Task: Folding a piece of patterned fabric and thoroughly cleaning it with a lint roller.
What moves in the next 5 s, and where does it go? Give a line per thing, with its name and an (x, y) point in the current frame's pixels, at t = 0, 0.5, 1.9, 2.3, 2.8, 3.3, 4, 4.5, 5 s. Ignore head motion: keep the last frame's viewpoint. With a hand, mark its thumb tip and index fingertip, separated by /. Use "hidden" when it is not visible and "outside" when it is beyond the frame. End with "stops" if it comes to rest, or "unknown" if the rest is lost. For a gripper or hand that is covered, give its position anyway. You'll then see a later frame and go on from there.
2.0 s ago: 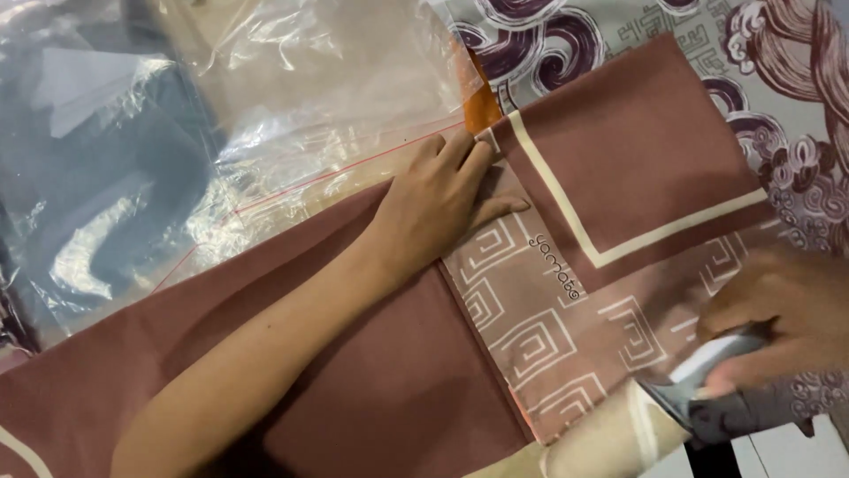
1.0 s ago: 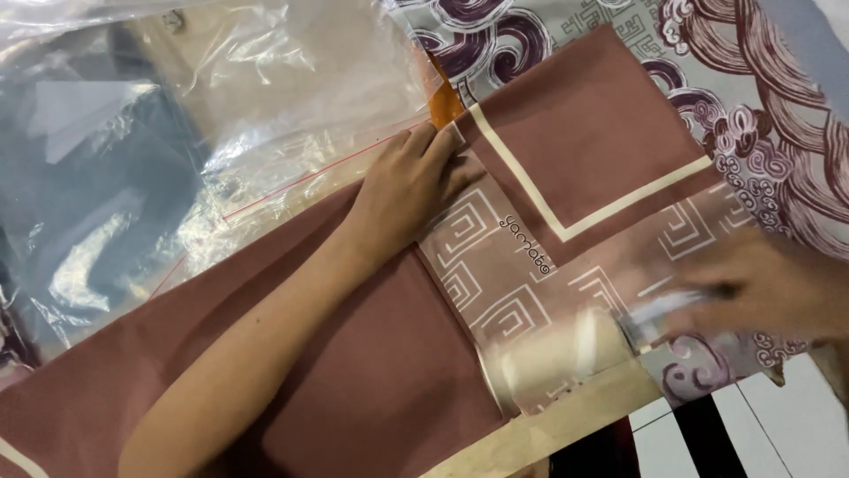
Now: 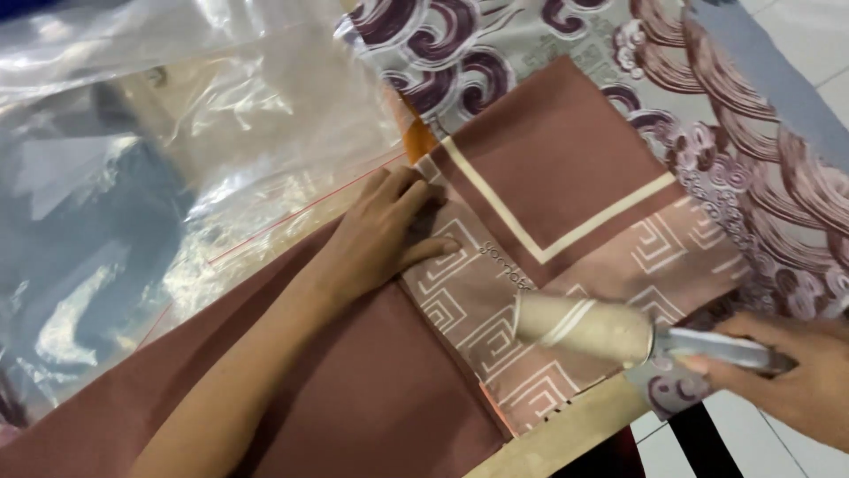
lint roller with grey handle: (630, 336) (763, 252) (641, 167) (635, 50) (652, 84) (642, 102) (649, 111) (632, 123) (649, 223)
left hand: (457, 248)/(442, 193) (480, 263)/(473, 228) (589, 263)/(580, 214) (577, 260)/(578, 171) (574, 261)/(534, 138) (567, 234)/(513, 127) (566, 239)/(509, 121) (565, 239)/(509, 122) (565, 244)/(517, 126)
right hand: (697, 363)/(715, 358) (807, 308)/(827, 334) (722, 213)/(727, 226) (682, 110)/(702, 145) (701, 119)/(715, 138) (702, 124)/(712, 151) (711, 136)/(712, 151) (697, 143)/(706, 134) (719, 204)/(706, 193)

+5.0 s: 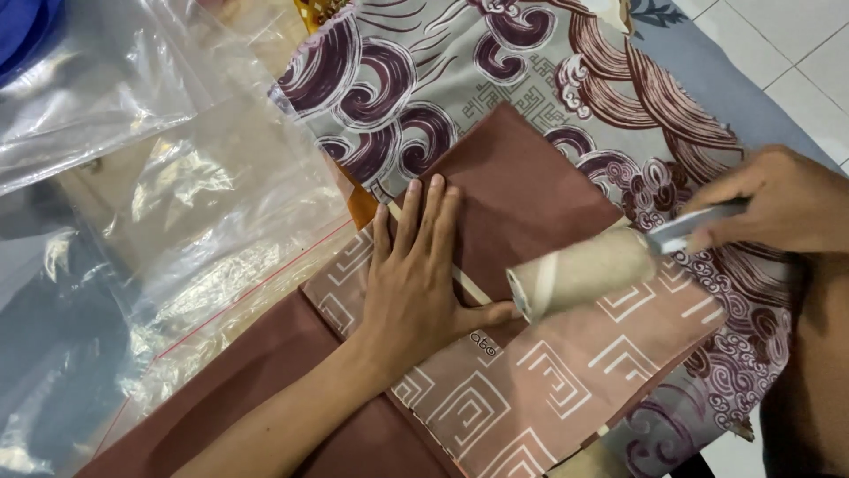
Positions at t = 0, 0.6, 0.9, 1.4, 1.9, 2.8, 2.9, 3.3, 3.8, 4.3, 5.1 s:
lint roller with grey handle: (618, 259) (671, 320) (592, 259) (623, 267) (693, 248) (711, 241) (719, 134) (584, 86) (551, 100) (530, 197) (562, 139)
left hand: (521, 307)/(456, 189) (482, 264)/(483, 204) (479, 261)/(482, 205) (479, 263)/(482, 207) (491, 270)/(486, 207) (532, 319)/(510, 217) (577, 378)/(578, 277) (570, 446)/(598, 356) (498, 345)/(471, 252) (502, 370)/(495, 279) (473, 335)/(381, 231)
right hand: (686, 238)/(674, 224) (727, 296)/(715, 287) (675, 262)/(654, 246) (710, 273)/(683, 262) (773, 265)/(748, 251) (801, 292)/(775, 298) (778, 241)/(755, 273) (588, 155)/(574, 184) (578, 194)/(553, 179) (588, 216)/(612, 241) (617, 186)/(630, 184)

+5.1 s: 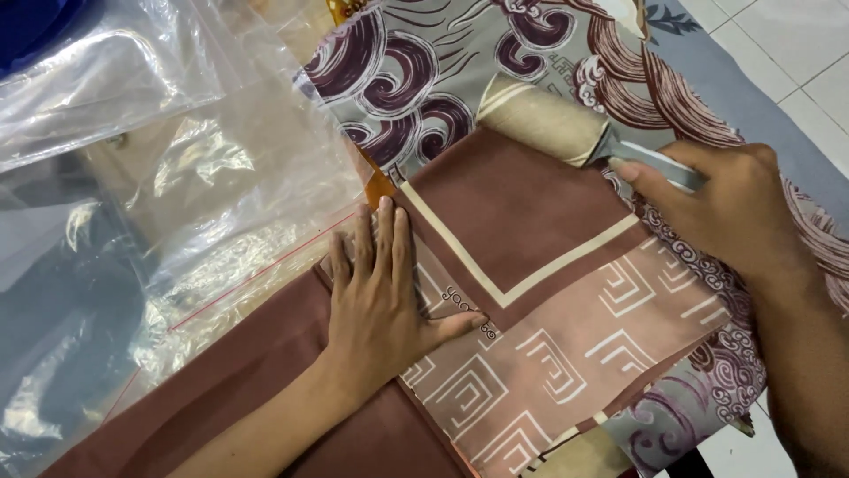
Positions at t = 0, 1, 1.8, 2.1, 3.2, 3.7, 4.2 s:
lint roller with grey handle: (577, 135) (583, 134) (573, 163) (603, 264) (608, 298) (626, 334) (767, 281)
left hand: (482, 321)/(399, 213) (483, 322)/(402, 213) (482, 320)/(408, 211) (481, 321)/(424, 211) (560, 239)/(579, 170) (561, 241)/(578, 170) (637, 430)/(659, 365)
right hand: (629, 182)/(640, 182) (636, 166)/(652, 190) (666, 150)/(672, 208) (660, 225)/(655, 236) (670, 253)/(655, 269) (671, 281)/(680, 298) outside/(818, 279)

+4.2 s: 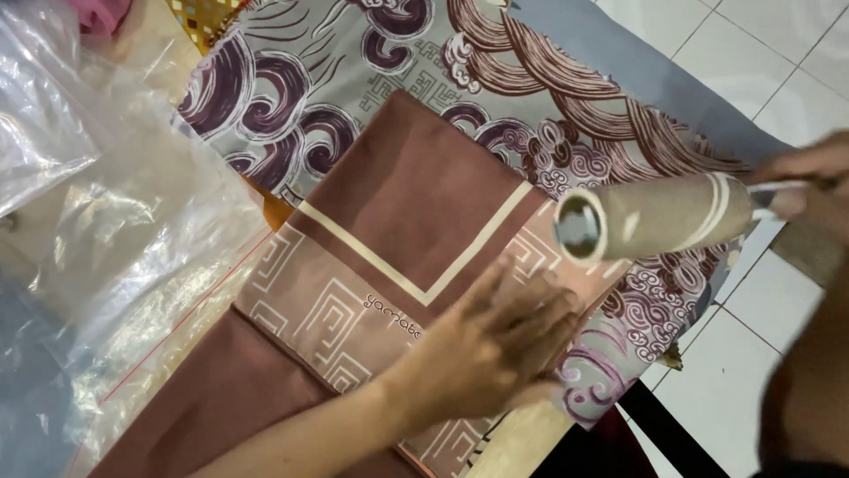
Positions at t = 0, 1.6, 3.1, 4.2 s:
lint roller with grey handle: (690, 210) (743, 82) hidden (304, 286)
brown fabric with cream geometric pattern: (358, 332) (398, 316) (318, 446) outside
left hand: (562, 391)/(573, 323) (364, 105)/(372, 104) outside outside/(58, 473)
right hand: (791, 214)/(734, 198) (662, 193)/(715, 185) (583, 406)/(609, 344) (352, 391)/(372, 365)

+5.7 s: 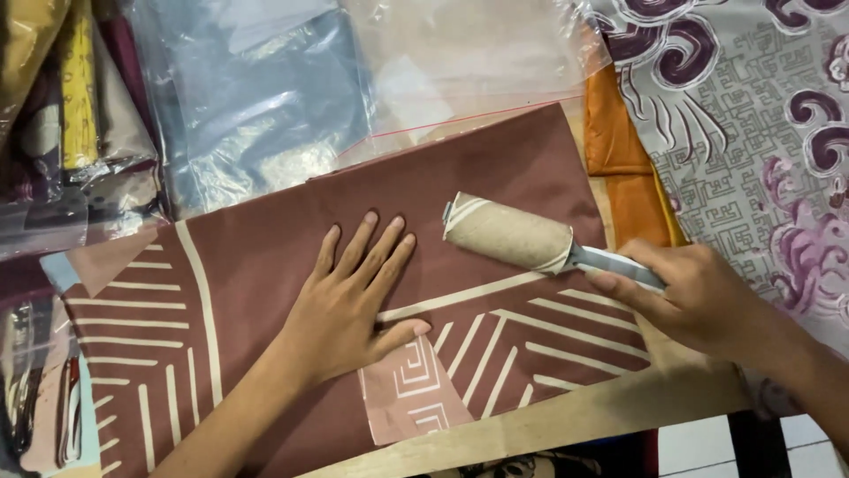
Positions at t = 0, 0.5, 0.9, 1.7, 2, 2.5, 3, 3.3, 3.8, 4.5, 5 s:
lint roller with grey handle: (544, 247) (597, 155) (609, 173) (623, 178) (640, 222) (661, 253) (660, 262) (660, 218) (651, 205) (700, 318) (700, 343)
left hand: (430, 325)/(410, 238) (575, 404)/(607, 335) (587, 405)/(632, 334) (596, 386)/(638, 334) (601, 382)/(638, 331) (586, 361)/(609, 352) (572, 381)/(623, 369) (571, 387)/(624, 371) (540, 252)/(553, 262) (545, 225)/(554, 175) (544, 226)/(553, 175)
right hand: (606, 288)/(616, 273) (647, 208)/(679, 222) (676, 206)/(669, 204) (709, 170)/(697, 184) (712, 204)/(701, 201) (723, 248)/(719, 236) (726, 245)/(717, 239) (728, 222)/(726, 217) (733, 170)/(734, 208) (742, 259)/(732, 269) (750, 283)/(739, 280)

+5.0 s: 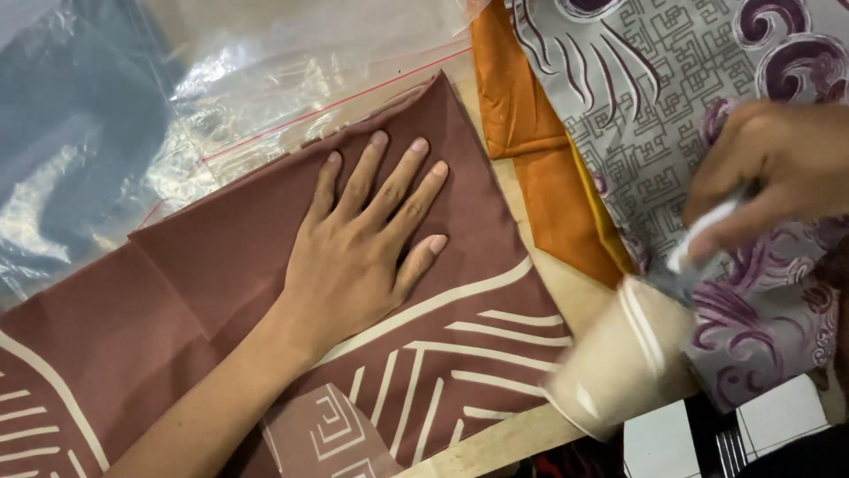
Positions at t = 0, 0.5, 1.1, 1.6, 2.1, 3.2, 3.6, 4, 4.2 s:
lint roller with grey handle: (643, 325) (617, 238) (595, 136) (565, 154) (560, 154) (648, 334) (671, 354) (561, 190) (485, 149)
left hand: (443, 236)/(444, 168) (441, 236)/(438, 165) (517, 424)/(547, 355) (516, 454)/(565, 376) (522, 398)/(532, 331) (532, 404)/(476, 249) (533, 406)/(478, 248) (525, 401)/(555, 351) (525, 404)/(558, 358)
right hand: (696, 254)/(686, 244) (687, 189)/(676, 190) (671, 152)/(670, 124) (637, 155)/(626, 130) (633, 160)/(630, 141) (714, 302)/(712, 284) (739, 307)/(725, 285) (641, 180)/(621, 158) (567, 150)/(554, 120)

